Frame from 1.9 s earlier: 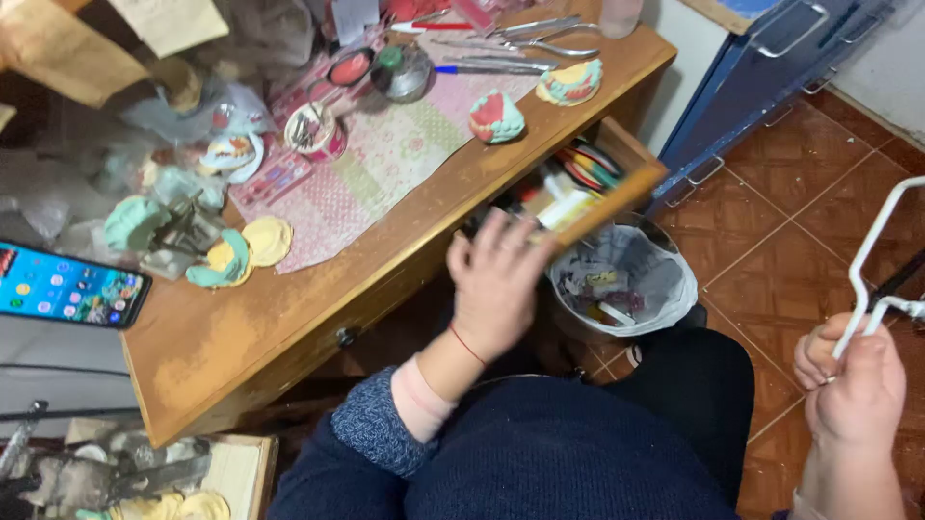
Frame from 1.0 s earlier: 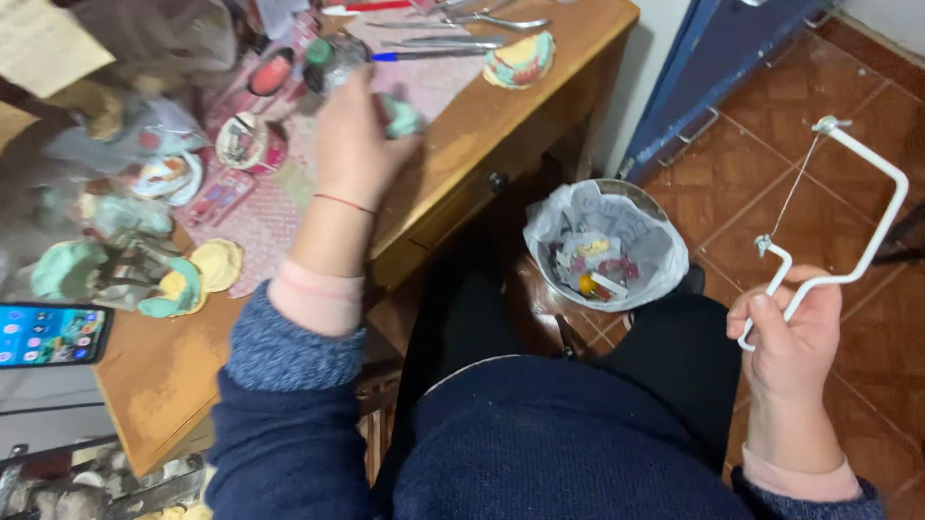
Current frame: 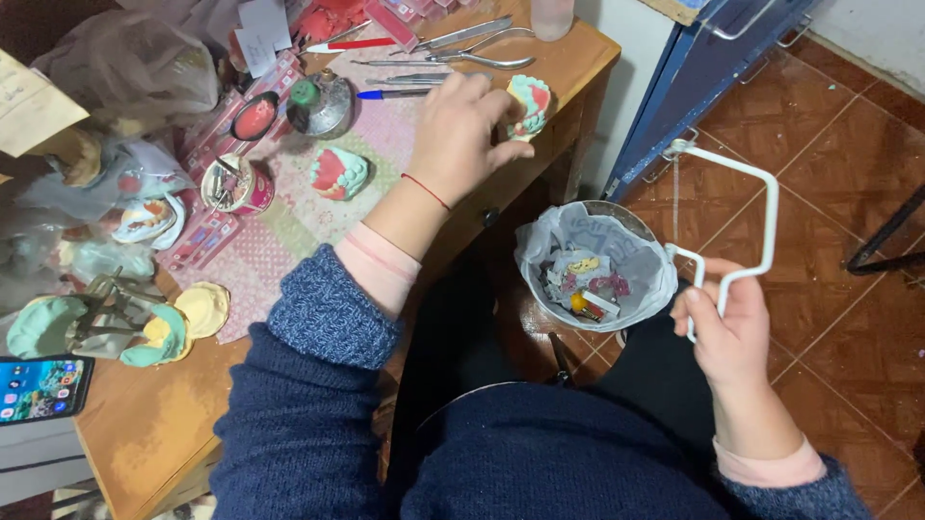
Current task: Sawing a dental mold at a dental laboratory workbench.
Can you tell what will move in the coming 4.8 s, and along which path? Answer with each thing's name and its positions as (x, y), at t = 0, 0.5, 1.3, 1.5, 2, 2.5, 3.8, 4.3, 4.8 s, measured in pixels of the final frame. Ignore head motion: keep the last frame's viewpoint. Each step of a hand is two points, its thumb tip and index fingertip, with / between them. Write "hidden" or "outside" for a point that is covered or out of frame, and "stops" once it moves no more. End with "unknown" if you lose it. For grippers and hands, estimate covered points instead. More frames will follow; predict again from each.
white coping saw: (744, 217) (626, 129) (594, 129) (592, 129) (586, 131) (577, 128) (582, 128) (588, 142) (604, 157)
left hand: (525, 156)/(509, 118) (515, 170)/(527, 68) (525, 168)/(525, 78) (526, 170)/(526, 78) stops
right hand: (692, 292)/(702, 265) (619, 200)/(615, 182) (609, 176)/(604, 158) (607, 175)/(602, 158) (601, 180)/(594, 161) (592, 175)/(586, 157) (596, 181)/(587, 167) (603, 196)/(596, 182) (599, 204)/(590, 191)

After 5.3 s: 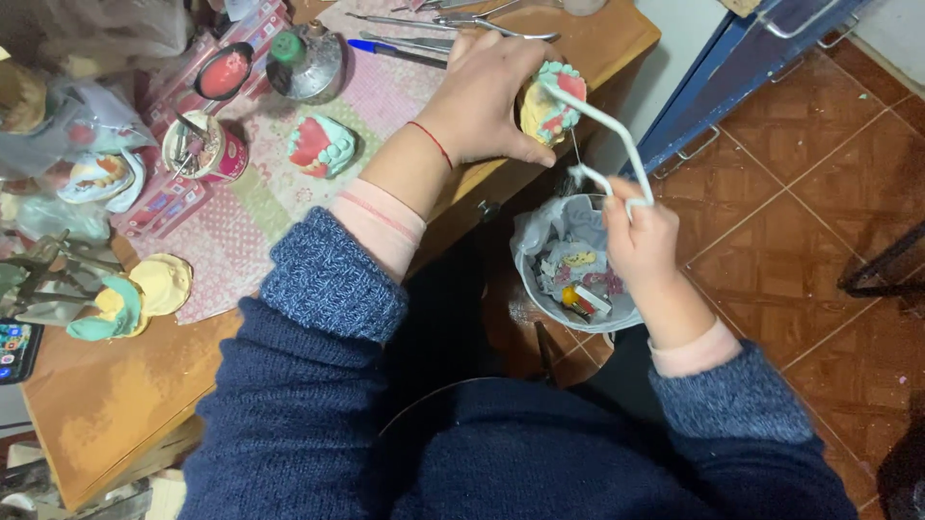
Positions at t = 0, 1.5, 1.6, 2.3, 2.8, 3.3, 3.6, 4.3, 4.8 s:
white coping saw: (614, 134) (627, 155) (614, 137) (626, 153) (616, 117) (638, 110) (529, 93) (757, 55) (711, 89)
dental mold with yellow base: (551, 103) (552, 102) (551, 102) (551, 99) (551, 97) (554, 102) (551, 100) (621, 119) (637, 121)
left hand: (544, 167)/(556, 61) (544, 165)/(554, 55) (543, 168)/(557, 62) (544, 162)/(555, 57) (544, 159)/(558, 58) (539, 152)/(570, 47) (540, 151)/(575, 38) (597, 132)/(667, 119) (611, 135)/(678, 132)
right hand: (611, 195)/(605, 180) (615, 215)/(605, 201) (609, 203)/(598, 189) (611, 214)/(601, 200) (612, 197)/(602, 183) (628, 175)/(630, 153) (557, 138)/(568, 103) (720, 157)/(722, 138) (735, 168)/(725, 148)

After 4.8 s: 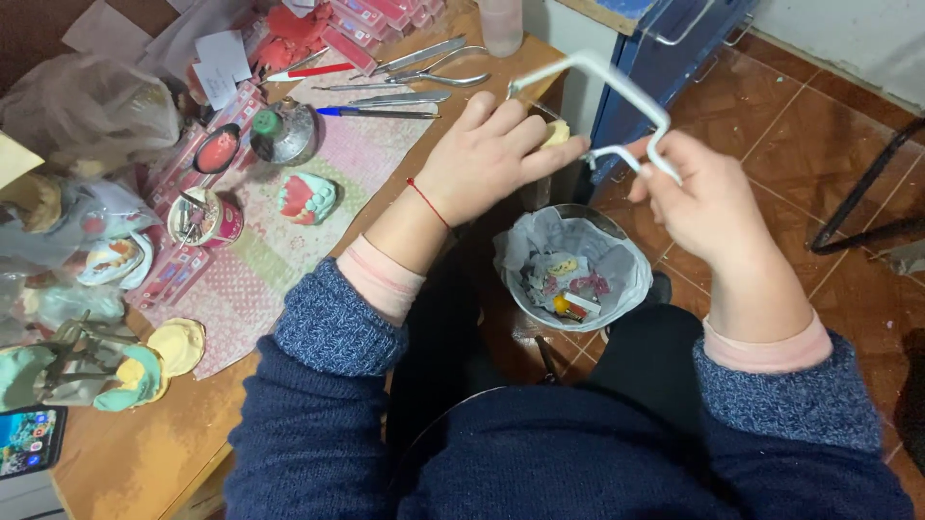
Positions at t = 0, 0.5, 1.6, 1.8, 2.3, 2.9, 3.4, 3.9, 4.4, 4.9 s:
white coping saw: (614, 98) (586, 131) (559, 144) (557, 139) (551, 125) (561, 141) (553, 129) stops
dental mold with yellow base: (554, 134) (486, 131) stops
left hand: (536, 150)/(587, 137) (478, 179)/(490, 87) (488, 180)/(499, 96) (490, 182)/(498, 95) (486, 183)/(489, 101) (490, 187)/(499, 99) (489, 192)/(492, 106) (487, 187)/(498, 101) (488, 190)/(491, 102) (486, 188)/(493, 93)
right hand: (652, 157)/(641, 143) (584, 200)/(577, 189) (556, 197)/(549, 203) (546, 188)/(539, 195) stops

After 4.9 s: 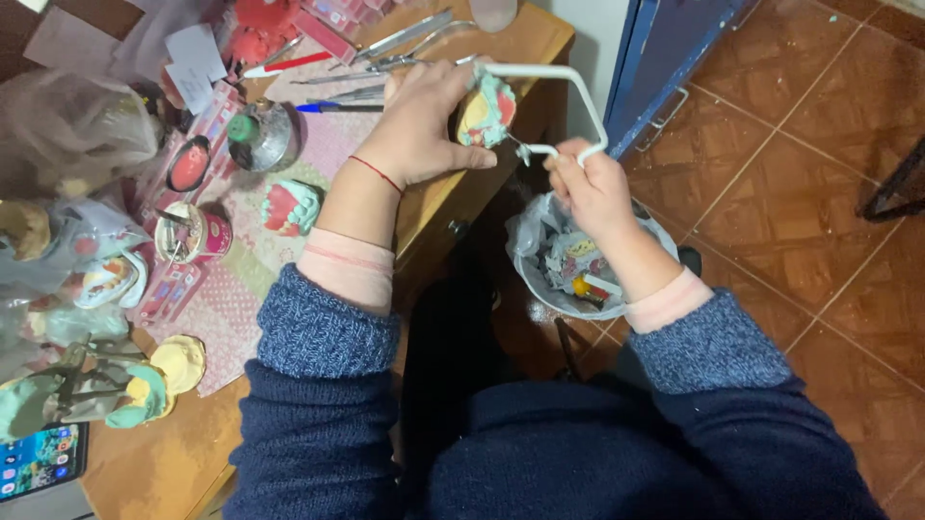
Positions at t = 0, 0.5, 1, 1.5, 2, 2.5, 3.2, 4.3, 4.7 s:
white coping saw: (565, 94) (563, 102) (561, 92) (681, 58) (742, 50) (713, 50) (819, 106) (566, 124) (552, 126)
dental mold with yellow base: (486, 113) (487, 114) (483, 112) (481, 113) (556, 98) (606, 96) (459, 51) (453, 136) (466, 147)
left hand: (489, 169)/(492, 61) (491, 173)/(496, 71) (486, 167)/(482, 68) (485, 170)/(492, 72) (536, 122)/(597, 89) (571, 122)/(636, 94) (495, 70)/(439, 18) (463, 175)/(445, 109) (458, 189)/(460, 119)
right hand: (562, 158)/(552, 169) (561, 158)/(553, 164) (559, 156)/(549, 168) (630, 133)/(616, 144) (702, 134)/(704, 103) (726, 142)/(706, 120) (749, 198)/(743, 176) (574, 197)/(564, 188) (563, 193)/(555, 182)

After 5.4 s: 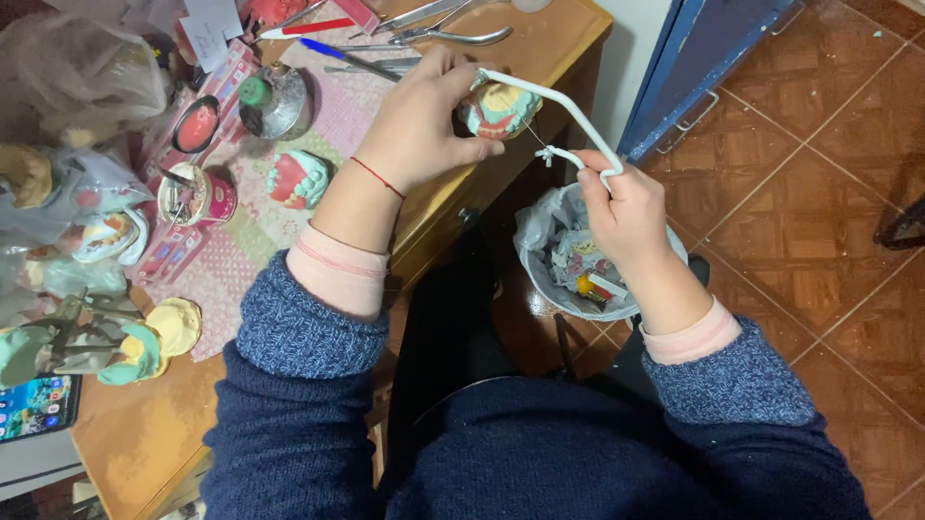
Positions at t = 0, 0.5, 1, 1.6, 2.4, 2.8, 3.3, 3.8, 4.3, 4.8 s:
white coping saw: (568, 113) (568, 106) (572, 102) (565, 123) (544, 126) (548, 133) (535, 120) (545, 140) (568, 161) (551, 144)
left hand: (496, 153)/(484, 79) (493, 154)/(473, 71) (508, 152)/(484, 67) (505, 163)/(507, 80) (503, 157)/(510, 86) stops
right hand: (585, 169)/(580, 154) (585, 168)/(580, 154) (587, 165)/(579, 154) (584, 176)/(579, 163) (574, 171)/(570, 155) (574, 179)/(567, 168) (565, 171)/(558, 156) (572, 186)/(564, 176) (578, 198)/(569, 189) (565, 188)/(556, 179)

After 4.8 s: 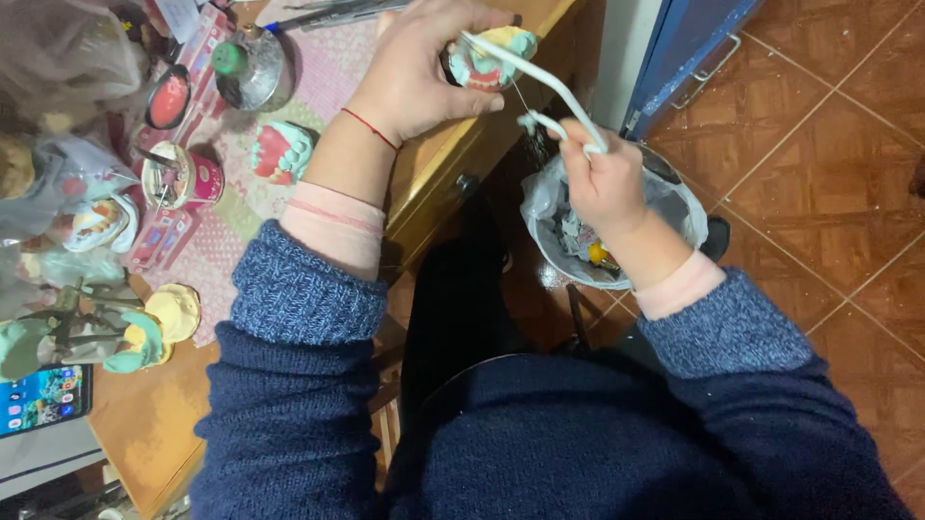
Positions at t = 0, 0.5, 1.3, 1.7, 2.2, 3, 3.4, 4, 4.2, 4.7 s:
white coping saw: (551, 88) (538, 66) (546, 59) (549, 80) (545, 64) (548, 66) (555, 75) (560, 90) (560, 76) (568, 85)
right hand: (567, 138)/(558, 129) (560, 123)/(548, 114) (562, 118)/(552, 107) (561, 130)/(552, 121) (560, 129)/(547, 120) (551, 133)/(539, 128) (551, 139)/(537, 134) (550, 152)/(536, 151) (548, 145)/(536, 143) (546, 158)/(532, 157)

